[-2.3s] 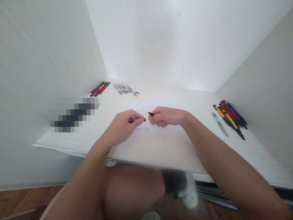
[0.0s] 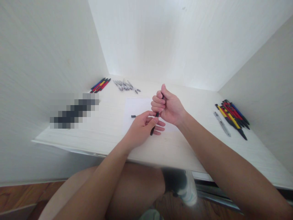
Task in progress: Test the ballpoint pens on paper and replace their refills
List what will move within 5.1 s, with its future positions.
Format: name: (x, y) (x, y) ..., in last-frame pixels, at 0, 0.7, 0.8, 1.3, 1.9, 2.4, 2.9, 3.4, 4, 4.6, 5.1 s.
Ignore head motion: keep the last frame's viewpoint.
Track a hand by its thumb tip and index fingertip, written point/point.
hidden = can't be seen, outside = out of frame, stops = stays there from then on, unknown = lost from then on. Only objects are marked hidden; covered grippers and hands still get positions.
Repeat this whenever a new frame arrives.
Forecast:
black ballpoint pen barrel: (154, 124) (152, 122) (152, 122) (151, 121) (150, 120) (149, 115) (148, 112) (148, 110) stops
black pen tip section: (163, 100) (154, 105) (154, 105) (154, 105) (152, 104) (152, 99) (151, 100) (153, 99) (153, 103) (152, 100) (151, 101)
left hand: (159, 119)/(160, 120) (156, 115)/(159, 117) (156, 116)/(159, 117) (156, 115)/(157, 115) (156, 116)/(155, 116) (155, 114)/(153, 112) (155, 114)/(150, 113) (154, 112)/(150, 111) (155, 113)/(151, 113) (155, 112)/(150, 112) (154, 111)/(150, 112)
right hand: (162, 79)/(164, 98) (152, 92)/(141, 109) (151, 93)/(141, 109) (151, 92)/(141, 109) (148, 94)/(138, 109) (152, 89)/(143, 98) (151, 95)/(150, 96) (153, 90)/(149, 96) (152, 96)/(153, 90) (153, 95)/(154, 90) (152, 93)/(150, 93)

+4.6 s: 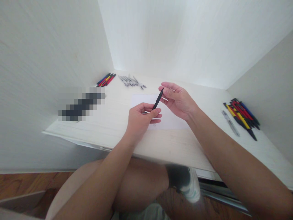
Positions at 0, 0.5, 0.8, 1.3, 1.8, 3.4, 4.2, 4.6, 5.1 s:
black ballpoint pen barrel: (155, 106) (155, 105) (154, 106) (154, 106) (155, 111) (158, 106) (131, 92) (135, 92) (129, 94)
black pen tip section: (160, 95) (159, 96) (159, 96) (159, 97) (162, 96) (162, 96) (126, 74) (131, 76) (116, 85)
black pen cap with clip: hidden hidden hidden hidden hidden hidden (140, 116) (142, 116) (150, 102)
left hand: (163, 108)/(157, 108) (162, 107)/(157, 108) (159, 103)/(161, 112) (161, 107)/(158, 110) (159, 104)/(162, 116) (160, 109)/(164, 115) (137, 92)/(138, 94) (141, 93)/(140, 95) (136, 91)/(132, 95)
right hand: (162, 90)/(162, 85) (161, 88)/(158, 89) (160, 89)/(156, 92) (160, 91)/(158, 93) (163, 88)/(161, 91) (165, 86)/(160, 90) (144, 117)/(142, 121) (145, 116)/(140, 116) (152, 102)/(148, 100)

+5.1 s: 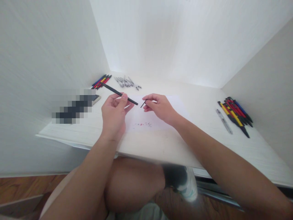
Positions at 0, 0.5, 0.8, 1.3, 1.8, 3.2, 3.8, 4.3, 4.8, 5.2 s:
black ballpoint pen barrel: (122, 95) (124, 100) (125, 100) (125, 101) (125, 101) (131, 105) (174, 83) (196, 84) (192, 88) (185, 92)
black pen tip section: (108, 87) (109, 100) (111, 101) (109, 102) (110, 103) (121, 112) (160, 81) (185, 88) (180, 94) (174, 95)
black pen cap with clip: (144, 103) (145, 97) (143, 98) (144, 97) (143, 98) (144, 96) (191, 86) (208, 78) (204, 81) (197, 89)
left hand: (128, 92)/(125, 96) (130, 96)/(127, 99) (133, 97)/(130, 99) (132, 97)/(129, 99) (134, 98)/(131, 99) (142, 100)/(140, 99) (169, 121)/(164, 110) (177, 151)/(174, 133) (171, 157)/(170, 142) (169, 158)/(170, 144)
right hand: (146, 103)/(142, 101) (146, 98)/(148, 96) (145, 99)/(147, 97) (146, 98)/(148, 96) (145, 98)/(148, 97) (143, 94)/(141, 99) (178, 71)/(169, 81) (185, 79)/(190, 86) (180, 91)/(185, 93) (172, 94)/(172, 95)

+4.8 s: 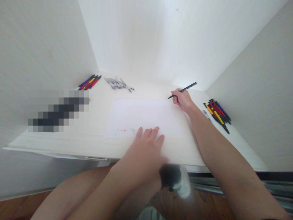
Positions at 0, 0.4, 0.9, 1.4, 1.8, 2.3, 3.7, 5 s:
black ballpoint pen barrel: (183, 90) (177, 94) stops
black pen tip section: (172, 96) (166, 97) (168, 98) stops
black pen cap with clip: (193, 84) (187, 92) (187, 89) stops
right hand: (172, 93)/(176, 95) (165, 96)/(164, 96) (166, 98)/(167, 101) stops

